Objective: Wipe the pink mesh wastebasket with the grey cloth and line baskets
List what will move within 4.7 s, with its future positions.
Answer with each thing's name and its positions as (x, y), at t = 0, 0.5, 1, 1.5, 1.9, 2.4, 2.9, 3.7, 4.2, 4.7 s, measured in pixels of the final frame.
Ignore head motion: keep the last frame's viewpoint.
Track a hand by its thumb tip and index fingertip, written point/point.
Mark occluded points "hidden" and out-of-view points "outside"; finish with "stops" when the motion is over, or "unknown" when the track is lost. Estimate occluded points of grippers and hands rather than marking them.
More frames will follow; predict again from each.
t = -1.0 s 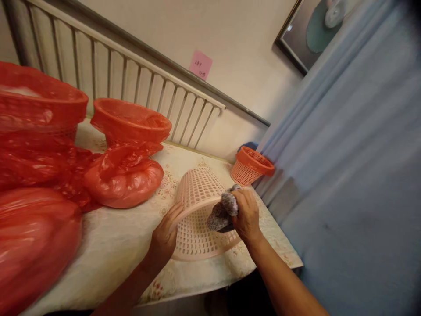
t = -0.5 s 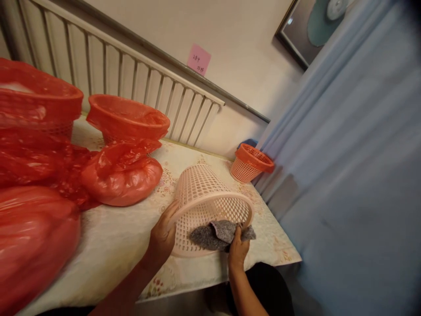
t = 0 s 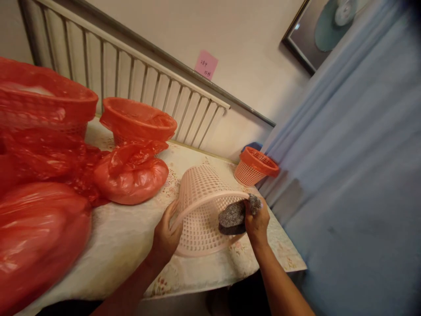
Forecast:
pink mesh wastebasket: (205, 211) (199, 208) (206, 208) (208, 203) (199, 208) (206, 205) (209, 205) (212, 203) (214, 204) (220, 204)
grey cloth: (234, 217) (221, 208) (228, 221) (213, 233) (224, 209) (225, 224) (207, 258) (199, 231) (203, 226) (190, 234)
left hand: (180, 221)/(176, 202) (176, 221)/(180, 201) (176, 223)/(179, 202) (175, 220)/(173, 201) (175, 220)/(175, 201) (175, 221)/(177, 201) (172, 220)/(175, 201) (175, 222)/(176, 205) (180, 225)/(185, 210) (181, 222)/(182, 204)
right hand: (248, 201)/(248, 196) (229, 198)/(224, 190) (246, 207)/(247, 204) (235, 220)/(234, 221) (233, 195)/(228, 187) (242, 210)/(241, 207) (225, 243)/(226, 251) (198, 233)/(202, 212) (207, 214)/(206, 209) (191, 212)/(189, 205)

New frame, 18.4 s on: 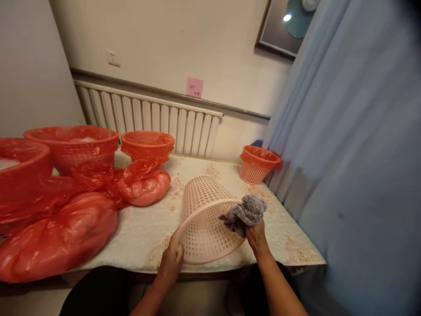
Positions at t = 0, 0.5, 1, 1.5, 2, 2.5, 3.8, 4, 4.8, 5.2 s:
pink mesh wastebasket: (209, 220) (206, 221) (202, 221) (189, 201) (201, 200) (198, 198) (197, 202) stops
grey cloth: (244, 214) (238, 242) (233, 246) (237, 238) (240, 231) (239, 228) stops
empty red plastic bag: (97, 177) (97, 177) (97, 177) (97, 177) (97, 177) (97, 177) hidden hidden (89, 162) (88, 149)
left hand: (180, 243)/(181, 228) (176, 246)/(175, 239) (178, 246)/(177, 246) (173, 229)/(175, 223) (174, 220)/(178, 217) (178, 203)/(174, 196) unknown
right hand: (244, 212)/(243, 203) (241, 240)/(239, 236) (236, 243)/(233, 240) unknown

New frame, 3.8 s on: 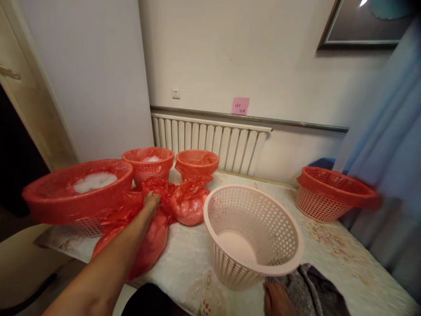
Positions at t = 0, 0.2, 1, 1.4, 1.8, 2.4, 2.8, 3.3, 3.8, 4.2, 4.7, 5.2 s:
empty red plastic bag: hidden hidden (156, 180) (156, 172) (165, 163) (193, 148) (229, 154) (252, 183) (260, 207) (261, 222) (267, 232) (265, 236)
right hand: (268, 291)/(263, 288) (269, 292)/(263, 288) (267, 292)/(263, 291) (268, 292)/(263, 291) (268, 292)/(263, 292) (270, 298)/(262, 296) (271, 299)/(262, 296) (271, 300)/(263, 298) (272, 300)/(264, 297) (272, 300)/(265, 298) (272, 301)/(264, 297) (316, 272)/(310, 264)

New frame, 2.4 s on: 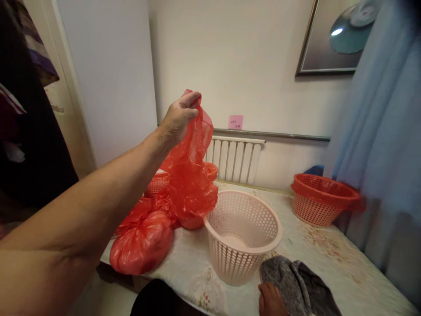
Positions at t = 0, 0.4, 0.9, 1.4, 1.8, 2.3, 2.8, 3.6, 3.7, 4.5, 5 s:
empty red plastic bag: (193, 160) (219, 163) (235, 184) (239, 199) (238, 208) (242, 215) (242, 219) (235, 230) (237, 228) (236, 222) (238, 225)
left hand: (199, 109)/(202, 92) (226, 109)/(230, 91) (236, 148)/(244, 130) (240, 173)/(248, 155) (244, 194)/(254, 176) (241, 221)/(248, 195) (232, 242)/(232, 216) (224, 231)/(223, 240) (220, 230)/(219, 237) (210, 224)/(210, 214) (211, 231)/(210, 223)
right hand: (265, 294)/(258, 292) (265, 294)/(258, 292) (265, 294)/(258, 293) (265, 294)/(259, 292) (265, 294)/(259, 292) (265, 294)/(258, 292) (292, 256)/(290, 252) (263, 240)/(249, 225) (265, 240)/(253, 225) (276, 245)/(265, 241) (287, 259)/(275, 248)

